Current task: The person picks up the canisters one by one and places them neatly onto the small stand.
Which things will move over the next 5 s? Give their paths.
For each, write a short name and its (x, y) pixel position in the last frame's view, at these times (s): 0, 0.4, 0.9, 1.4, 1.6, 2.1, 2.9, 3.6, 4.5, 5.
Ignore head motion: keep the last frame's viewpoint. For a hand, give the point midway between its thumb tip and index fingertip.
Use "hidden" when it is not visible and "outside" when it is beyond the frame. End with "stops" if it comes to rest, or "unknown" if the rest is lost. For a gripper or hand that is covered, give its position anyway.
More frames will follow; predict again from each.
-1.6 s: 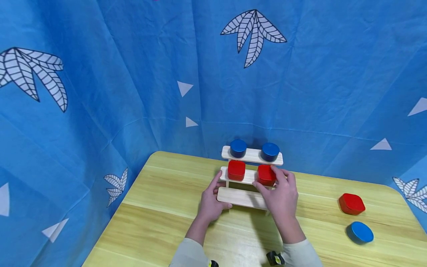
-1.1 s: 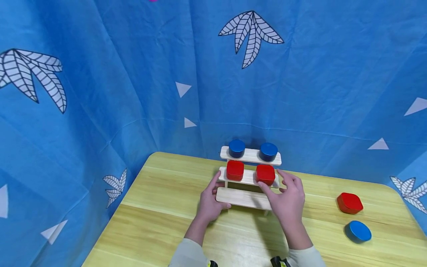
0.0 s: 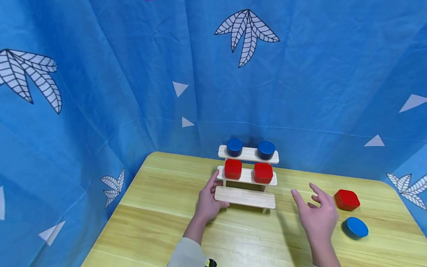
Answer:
round blue canister: (356, 228) (356, 228) (356, 228) (356, 228) (356, 228) (356, 228) (356, 228) (356, 228) (352, 227) (346, 223)
right hand: (301, 186) (311, 190) (321, 197) (330, 202) (337, 204) (346, 211) (348, 220) (351, 222) (349, 218) (342, 214)

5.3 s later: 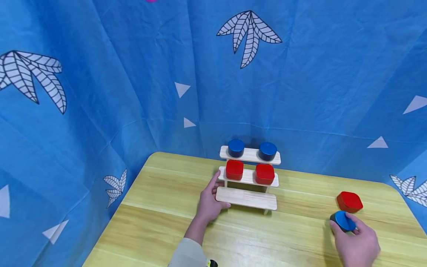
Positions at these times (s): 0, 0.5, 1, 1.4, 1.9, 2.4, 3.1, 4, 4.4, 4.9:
round blue canister: (344, 221) (332, 216) (318, 208) (311, 202) (301, 199) (294, 199) (279, 199) (262, 199) (256, 198) (249, 197)
right hand: (340, 214) (329, 210) (316, 204) (309, 198) (298, 195) (290, 196) (276, 196) (259, 196) (253, 197) (246, 195)

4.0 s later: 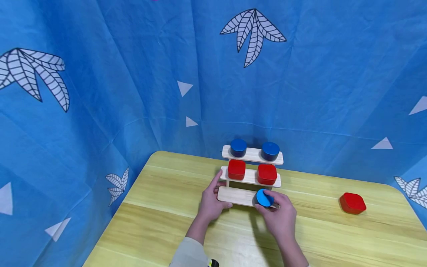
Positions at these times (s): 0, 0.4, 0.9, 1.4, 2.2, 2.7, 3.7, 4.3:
round blue canister: (264, 199) (258, 198) (252, 197) (245, 195) (236, 194) stops
right hand: (261, 197) (255, 197) (248, 195) (242, 194) (233, 193) (232, 192) (236, 192) (248, 195)

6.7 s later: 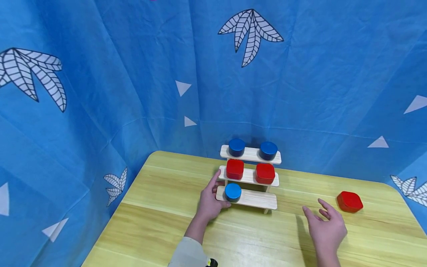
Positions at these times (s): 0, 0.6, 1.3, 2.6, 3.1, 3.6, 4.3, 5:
right hand: (311, 202) (326, 205) (340, 206) (352, 205) (349, 201) (348, 199) stops

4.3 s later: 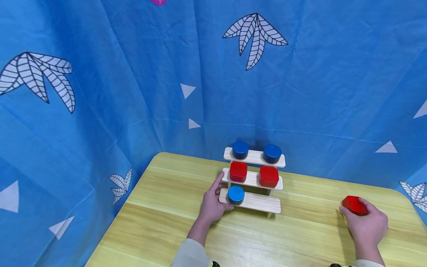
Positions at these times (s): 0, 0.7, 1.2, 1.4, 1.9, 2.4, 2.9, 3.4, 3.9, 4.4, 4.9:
square red canister: (355, 206) (355, 206) (354, 208) (353, 208) (349, 208) (347, 209) (339, 205) (332, 205) (326, 207) (319, 208) (314, 209)
right hand: (351, 201) (353, 201) (351, 203) (351, 204) (347, 203) (345, 203) (339, 201) (330, 201) (324, 203) (318, 205) (312, 206)

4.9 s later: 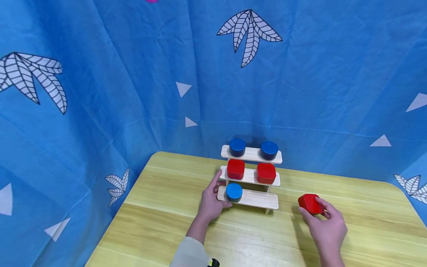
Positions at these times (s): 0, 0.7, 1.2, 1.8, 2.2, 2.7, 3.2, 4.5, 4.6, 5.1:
square red canister: (311, 205) (300, 204) (294, 203) (288, 203) (286, 203) (282, 202) (277, 201) (265, 197) stops
right hand: (309, 202) (298, 201) (292, 200) (286, 201) (284, 200) (280, 199) (275, 199) (266, 199) stops

